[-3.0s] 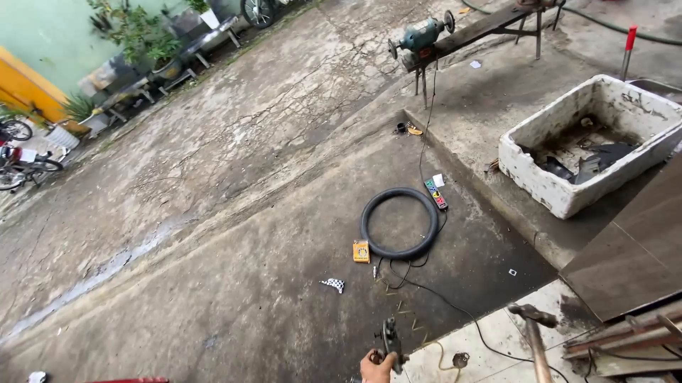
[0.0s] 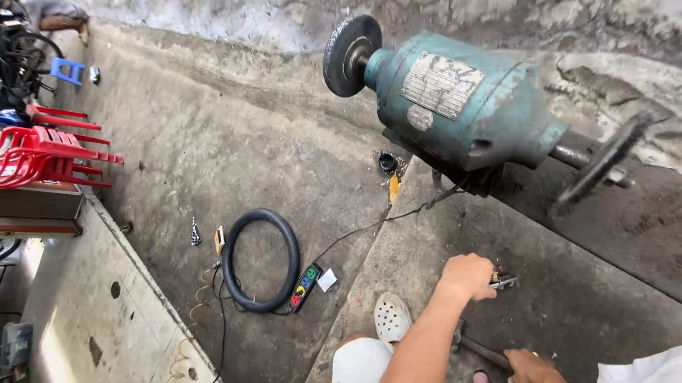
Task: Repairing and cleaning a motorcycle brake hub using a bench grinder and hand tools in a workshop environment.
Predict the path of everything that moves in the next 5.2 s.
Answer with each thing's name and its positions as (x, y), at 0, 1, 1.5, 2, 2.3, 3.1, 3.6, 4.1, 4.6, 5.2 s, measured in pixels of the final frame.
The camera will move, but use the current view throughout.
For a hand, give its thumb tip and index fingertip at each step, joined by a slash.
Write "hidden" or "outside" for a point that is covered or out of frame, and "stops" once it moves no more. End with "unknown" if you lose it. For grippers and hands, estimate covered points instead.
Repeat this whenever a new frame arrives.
round metal brake hub plate: (497, 280) (523, 266) (523, 268) (517, 268) (517, 268) (517, 268) (522, 271) (524, 276) (517, 277) (517, 277)
wooden-handled hammer: (485, 352) (517, 348) (517, 348) (517, 348) (517, 348) (517, 348) (517, 348) (517, 348) hidden hidden
flat metal brake lever arm: hidden hidden hidden (579, 315) (564, 309) (561, 304) (613, 308) stops
small metal washer: hidden hidden hidden hidden hidden hidden hidden (596, 324) (579, 301) (544, 253)
left hand: (491, 293)/(479, 288) (536, 299)/(536, 281) (557, 307)/(554, 297) (539, 274)/(534, 277) (469, 234)/(451, 209) (487, 204)/(454, 173) (516, 271)/(500, 252) (539, 287)/(524, 265) (541, 330)/(529, 302) (534, 247)/(531, 242)
right hand: (508, 377)/(508, 371) (563, 302)/(553, 301) (606, 320)/(576, 316) (624, 336)/(598, 325) (606, 329)/(602, 325) (575, 318)/(580, 302) (617, 330)/(639, 335) (603, 324)/(602, 332) (535, 294)/(537, 290) (548, 278)/(556, 260)

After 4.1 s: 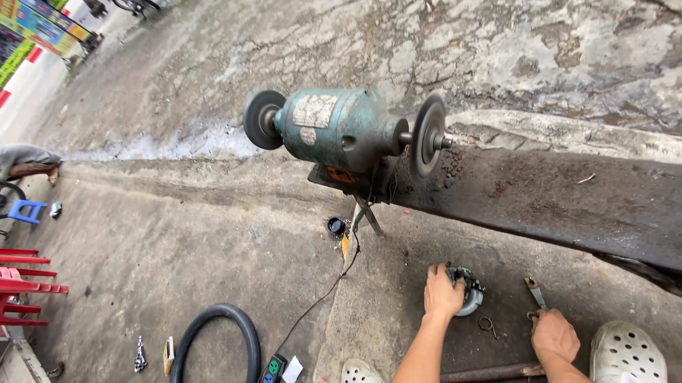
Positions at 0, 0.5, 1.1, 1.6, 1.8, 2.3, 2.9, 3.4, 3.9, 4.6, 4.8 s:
small metal washer: (534, 317) (492, 279) (420, 213) (430, 196) (426, 191) (422, 188) (427, 190) (418, 195) (426, 188) stops
left hand: (460, 278)/(446, 265) (442, 284)/(430, 266) (413, 211)/(414, 212) (428, 204)/(426, 201) (427, 193)/(423, 194) (416, 187)/(413, 187) (418, 189)/(412, 185) (413, 199)/(410, 200) (426, 194)/(422, 192) (416, 191)/(414, 188) (417, 188)/(414, 186)
right hand: (538, 313)/(543, 324) (469, 296)/(471, 293) (423, 226)/(429, 215) (437, 204)/(432, 206) (431, 199)/(428, 205) (424, 195)/(421, 199) (427, 193)/(421, 195) (427, 202)/(425, 203) (436, 191)/(432, 194) (432, 190)/(429, 192) (430, 187)/(427, 189)

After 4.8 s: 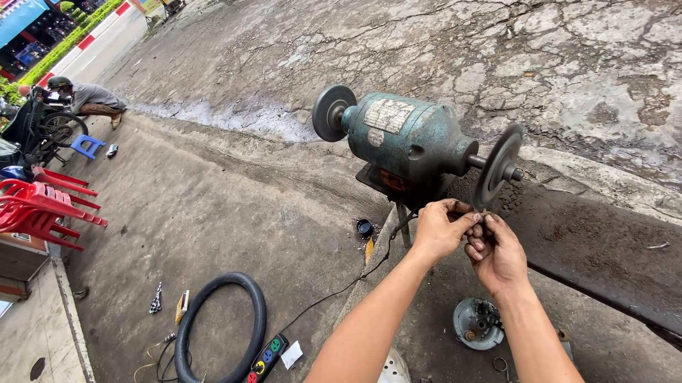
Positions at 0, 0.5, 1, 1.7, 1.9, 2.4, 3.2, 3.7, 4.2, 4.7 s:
left hand: (474, 215)/(471, 212) (470, 221)/(468, 215) (475, 217)/(470, 209) (477, 220)/(471, 211) (473, 226)/(470, 217) (478, 218)/(472, 213) (479, 223)/(474, 214) (482, 221)/(474, 212) (487, 216)/(457, 203) (482, 219)/(455, 203)

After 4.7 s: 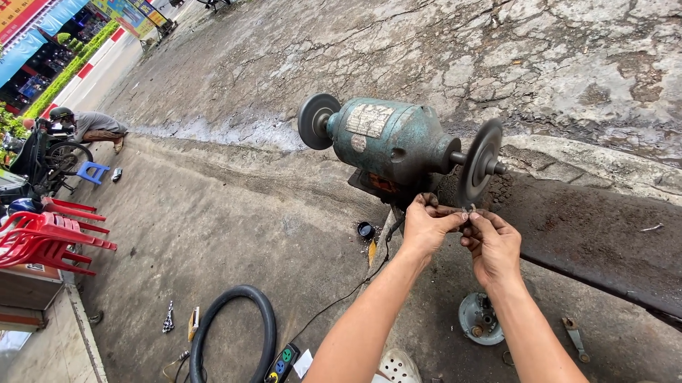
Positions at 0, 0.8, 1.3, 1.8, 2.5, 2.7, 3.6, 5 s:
small metal washer: (469, 211) (471, 211) (473, 210) (463, 216) (460, 222) (461, 221) (472, 214) (464, 216)
left hand: (468, 214)/(440, 200) (461, 211)/(461, 211) (462, 210)/(462, 211) (455, 213)/(455, 212) (451, 218)/(453, 212) (453, 218)/(456, 210) (471, 216)/(467, 214) (460, 217)/(456, 212)
right hand: (471, 215)/(473, 215) (475, 215)/(473, 216) (479, 212)/(474, 216) (470, 217)/(466, 218) (468, 223)/(471, 220) (466, 223)/(469, 218) (477, 210)/(491, 219) (473, 216)/(489, 224)

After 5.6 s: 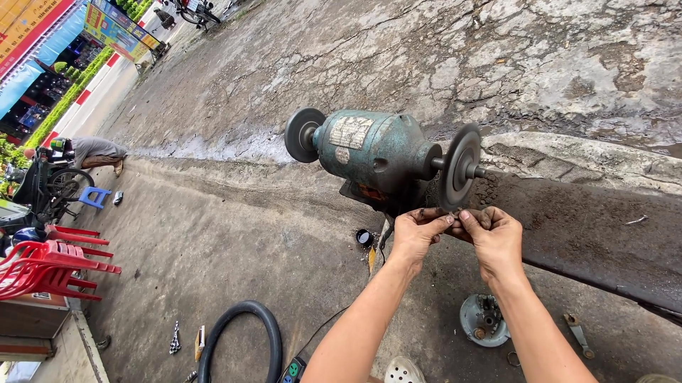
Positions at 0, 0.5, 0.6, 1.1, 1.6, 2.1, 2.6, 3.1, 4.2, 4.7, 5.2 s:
left hand: (455, 219)/(447, 210) (456, 217)/(448, 210) (457, 222)/(448, 213) (455, 218)/(447, 211) (454, 211)/(429, 204) (455, 218)/(434, 205) (449, 222)/(445, 218) (459, 223)/(452, 214) (454, 228)/(449, 223) (456, 218)/(449, 215) (456, 218)/(449, 214)
right hand: (465, 209)/(484, 226) (464, 208)/(487, 229) (463, 211)/(486, 232) (459, 217)/(484, 226) (459, 212)/(487, 223) (457, 217)/(484, 225) (454, 221)/(456, 221) (460, 216)/(460, 219) (464, 226)/(460, 223) (459, 217)/(458, 219) (459, 217)/(457, 218)

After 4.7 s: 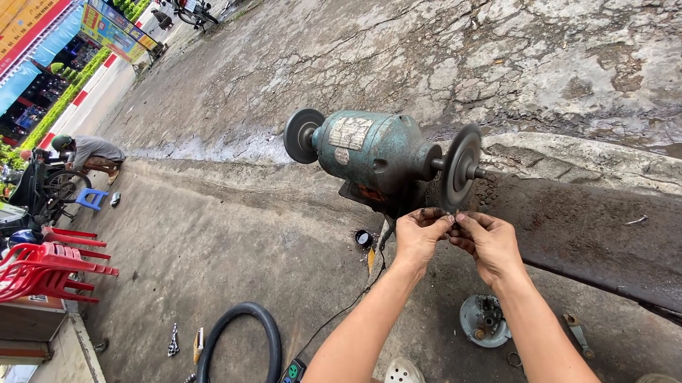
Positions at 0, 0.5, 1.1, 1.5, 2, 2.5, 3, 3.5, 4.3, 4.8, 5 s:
flat metal brake lever arm: (579, 334) (579, 334) (579, 334) (579, 334) (579, 334) (579, 334) (579, 334) (579, 334) (576, 331) (575, 329) (559, 332)
small metal washer: (454, 216) (453, 216) (453, 217) (453, 216) (455, 216) (454, 216) (455, 214) (457, 216) (559, 223) stops
left hand: (455, 218)/(448, 215) (454, 217)/(448, 214) (453, 220)/(448, 217) (455, 215)/(447, 212) (457, 217)/(449, 214) (455, 221)/(449, 219) (452, 216)/(446, 213) (456, 221)/(449, 217) (424, 222)/(413, 236) (430, 247)/(420, 232) (446, 270)/(439, 250)
right hand: (458, 217)/(457, 218) (457, 217)/(456, 217) (460, 225)/(460, 224) (459, 216)/(458, 217) (461, 218)/(460, 219) (458, 219)/(457, 221) (460, 214)/(456, 215) (461, 217)/(461, 219) (485, 310)/(480, 286) (569, 336)/(588, 340) (542, 322)/(543, 324)

